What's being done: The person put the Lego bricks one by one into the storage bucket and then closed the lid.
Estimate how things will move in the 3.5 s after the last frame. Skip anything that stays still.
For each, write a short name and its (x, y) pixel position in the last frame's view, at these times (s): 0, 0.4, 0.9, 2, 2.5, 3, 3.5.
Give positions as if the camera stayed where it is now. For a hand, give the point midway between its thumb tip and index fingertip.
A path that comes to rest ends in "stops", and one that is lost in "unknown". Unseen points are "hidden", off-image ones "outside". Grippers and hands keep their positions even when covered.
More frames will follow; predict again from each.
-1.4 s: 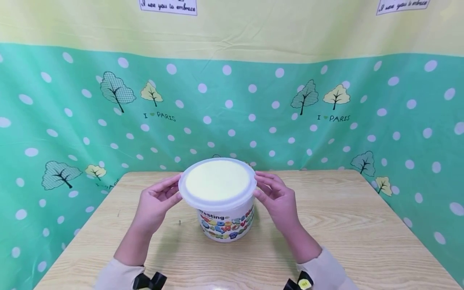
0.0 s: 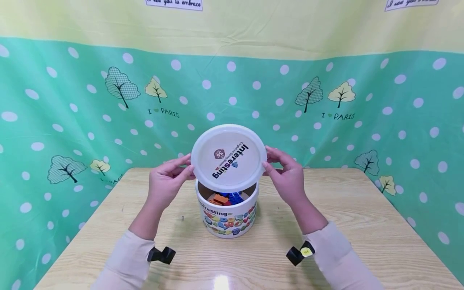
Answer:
round white bucket lid: (229, 158) (229, 164) (226, 172) (226, 182) stops
left hand: (188, 163) (192, 165) (194, 175) (196, 186) (197, 188) stops
right hand: (262, 155) (258, 159) (254, 172) (253, 182) stops

